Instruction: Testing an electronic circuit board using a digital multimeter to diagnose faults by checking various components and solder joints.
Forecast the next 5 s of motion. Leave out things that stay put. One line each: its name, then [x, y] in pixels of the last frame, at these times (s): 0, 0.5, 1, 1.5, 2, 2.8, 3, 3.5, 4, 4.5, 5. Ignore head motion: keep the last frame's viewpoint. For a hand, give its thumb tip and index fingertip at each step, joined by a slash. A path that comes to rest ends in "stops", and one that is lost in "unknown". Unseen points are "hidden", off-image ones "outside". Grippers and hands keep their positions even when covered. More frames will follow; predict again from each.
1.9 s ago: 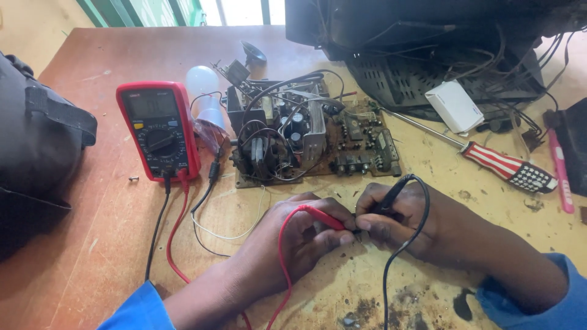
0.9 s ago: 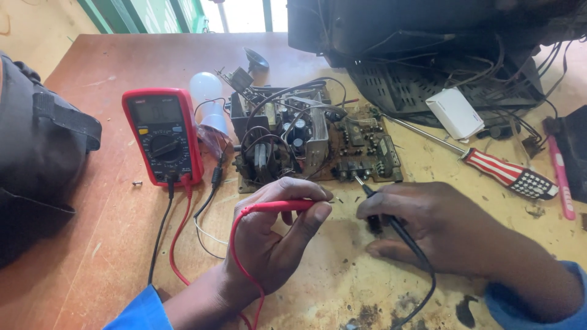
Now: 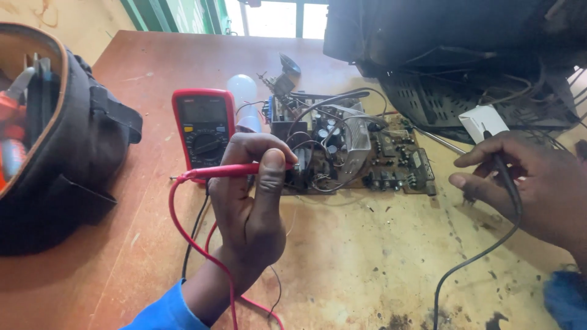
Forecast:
red multimeter probe: [237, 170] [261, 156] [254, 154] [294, 183] [273, 164] [311, 249] [285, 242] [253, 179] [260, 185] [303, 212] [315, 215]
black multimeter probe: [502, 169] [421, 114] [412, 50] [566, 25] [334, 98] [465, 119] [462, 124] [441, 143] [419, 129] [417, 137] [468, 139]
large brown circuit board: [347, 151] [347, 151] [349, 151] [352, 150] [355, 153] [382, 183] [387, 195] [382, 198] [373, 189] [380, 210] [385, 208]
small green circuit board: [278, 90] [278, 90] [270, 86] [274, 94] [291, 87] [397, 108] hidden hidden hidden [299, 148] [302, 149]
anode suction cap with cable: [290, 67] [290, 67] [274, 63] [262, 68] [277, 67] [289, 79] [292, 83] [301, 92] [251, 124] [266, 142] [266, 142]
left hand: [273, 153]/[290, 162] [281, 149]/[292, 159] [273, 138]/[286, 148] [306, 155]/[297, 152] [309, 156]/[303, 136] [361, 224]/[353, 204] [344, 194]/[337, 187] [277, 134]/[290, 142] [290, 144]/[305, 158] [333, 177]/[315, 177] [335, 178]/[317, 181]
right hand: [456, 177]/[467, 166] [379, 130]/[395, 112] [361, 59]/[382, 59] [488, 12]/[510, 26] [337, 112]/[333, 101] [423, 126]/[445, 131] [407, 125]/[438, 143] [409, 168]/[432, 160] [423, 140]/[425, 144] [368, 118]/[412, 144] [414, 174]/[455, 133]

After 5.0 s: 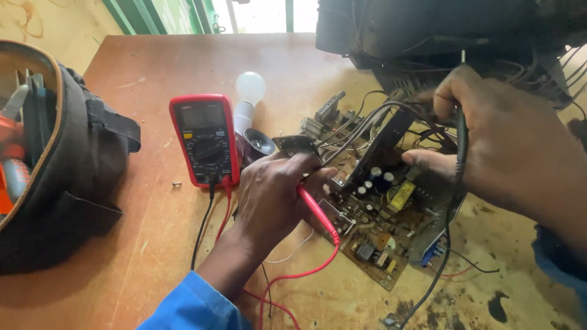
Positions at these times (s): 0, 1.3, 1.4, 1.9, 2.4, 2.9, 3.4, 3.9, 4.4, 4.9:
red multimeter probe: [316, 209] [275, 224] [274, 221] [302, 212] [316, 217] [338, 219] [354, 217] [362, 220] [373, 221] [371, 221]
black multimeter probe: [461, 124] [451, 159] [450, 162] [463, 150] [498, 133] [444, 198] [432, 203] [442, 205] [444, 198] [445, 200]
large brown circuit board: [383, 197] [378, 178] [376, 173] [375, 177] [352, 180] stops
small green circuit board: [298, 147] [296, 140] [294, 140] [289, 178] stops
left hand: [333, 172]/[315, 176] [315, 179]/[326, 175] [316, 184]/[328, 172] [347, 183]/[334, 190] [352, 205]/[332, 185] [374, 218]/[370, 198] [377, 214]/[378, 200] [387, 223]/[385, 207] [397, 223]/[391, 209] [392, 216]/[386, 210]
right hand: [410, 162]/[448, 119] [518, 142]/[486, 145] [435, 174]/[411, 179] [423, 174]/[449, 148] [459, 110]/[457, 118] [427, 203]/[421, 186] [420, 213]/[409, 198] [419, 214]/[412, 207] [421, 198]/[418, 205] [418, 202]/[416, 207]

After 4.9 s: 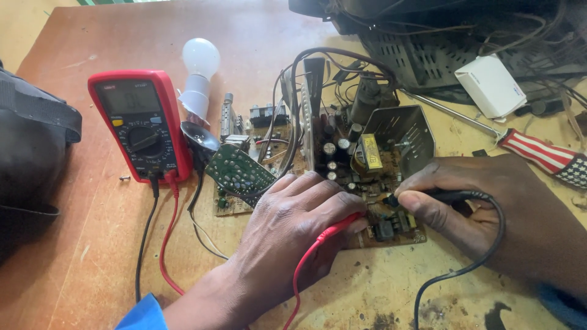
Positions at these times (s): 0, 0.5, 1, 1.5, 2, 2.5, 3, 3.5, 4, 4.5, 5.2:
red multimeter probe: [341, 225] [339, 232] [338, 234] [342, 232] [342, 235] [342, 233] [341, 230] [344, 228] [343, 222] [342, 217] [350, 217]
black multimeter probe: [437, 196] [435, 199] [437, 200] [440, 195] [438, 196] [438, 197] [438, 196] [432, 201] [416, 204] [415, 202] [413, 199]
right hand: [402, 199]/[402, 204] [404, 202]/[400, 208] [404, 204]/[400, 208] [410, 196]/[405, 202] [408, 195]/[400, 198] [408, 197]/[399, 200] [405, 199]/[399, 203] [408, 210]/[393, 202] [393, 208]/[380, 211] stops

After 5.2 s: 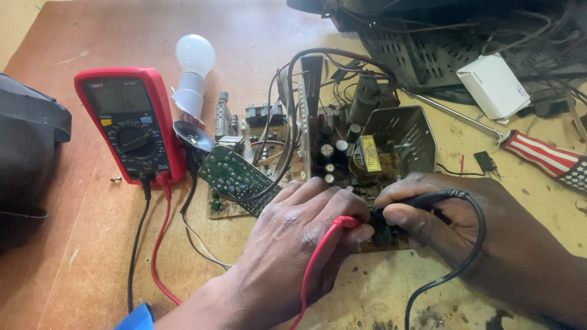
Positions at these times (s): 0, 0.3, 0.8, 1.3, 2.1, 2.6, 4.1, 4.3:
red multimeter probe: [348, 222] [345, 218] [336, 217] [345, 225] [342, 221] [344, 229] [348, 240] [350, 242]
black multimeter probe: [413, 203] [411, 201] [423, 195] [420, 198] [436, 198] [440, 200] [442, 207] [442, 205]
left hand: [366, 224]/[358, 224] [365, 224]/[361, 220] [361, 224]/[360, 217] [368, 231]/[360, 224] [364, 230]/[358, 223] [362, 235]/[362, 226] [365, 238]/[371, 222] [366, 240]/[375, 223]
right hand: [389, 209]/[377, 216] [384, 209]/[374, 213] [396, 198]/[390, 216] [394, 203]/[385, 206] [408, 201]/[398, 204] [414, 201]/[402, 199] [413, 210]/[415, 211] [415, 208]/[414, 215]

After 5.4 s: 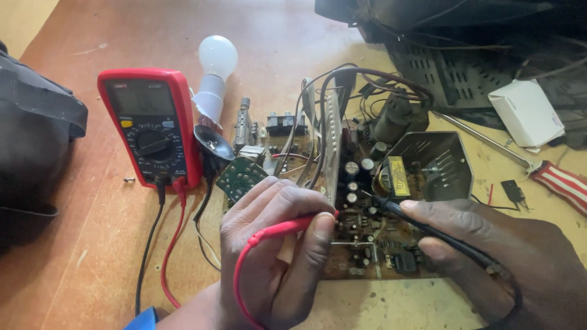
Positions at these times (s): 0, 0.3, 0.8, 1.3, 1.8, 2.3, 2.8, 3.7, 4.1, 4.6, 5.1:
red multimeter probe: [295, 225] [292, 227] [296, 226] [320, 229] [321, 227] [316, 236] [318, 234] [313, 231] [282, 237] [311, 235] [329, 241]
black multimeter probe: [435, 233] [416, 230] [416, 229] [416, 243] [419, 242] [434, 254] [434, 258] [426, 246] [460, 248] [454, 236] [432, 233]
left hand: [324, 219]/[331, 218] [323, 217]/[326, 227] [326, 215]/[325, 228] [337, 216]/[338, 221] [343, 216]/[342, 216] [339, 230]/[339, 237] [342, 229]/[338, 236] [339, 230]/[332, 240] [318, 224]/[321, 232] [340, 229]/[340, 230] [353, 235]/[352, 230]
right hand: [429, 246]/[407, 206] [416, 240]/[387, 204] [423, 243]/[391, 207] [419, 255]/[392, 220] [419, 254]/[391, 222] [428, 256]/[409, 234] [423, 259]/[404, 237] [420, 249]/[405, 227] [488, 250]/[448, 233] [465, 236]/[436, 218] [428, 233]/[413, 213]

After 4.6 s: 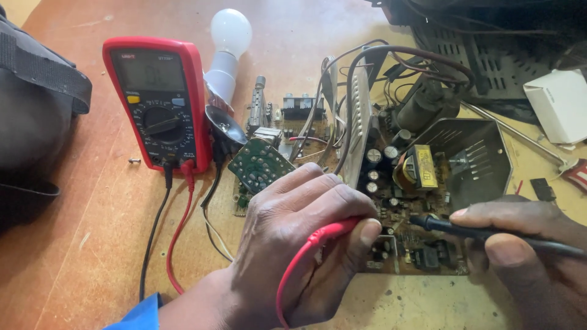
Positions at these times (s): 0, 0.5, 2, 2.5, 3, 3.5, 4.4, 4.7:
red multimeter probe: [338, 229] [354, 236] [356, 241] [357, 230] [356, 218] [355, 216] [361, 226] [363, 230]
black multimeter probe: [484, 236] [460, 231] [471, 240] [467, 244] [466, 241] stops
left hand: [375, 224]/[369, 225] [386, 231]/[379, 225] [391, 237]/[388, 227] [391, 226]/[377, 226] [389, 221]/[377, 223] [390, 219]/[377, 221] [390, 220]/[384, 221] [394, 227]/[383, 224]
right hand: [499, 236]/[462, 216] [457, 232]/[437, 210] [462, 246]/[432, 223] [452, 250]/[431, 226] [455, 245]/[430, 225] [451, 243]/[430, 221] stops

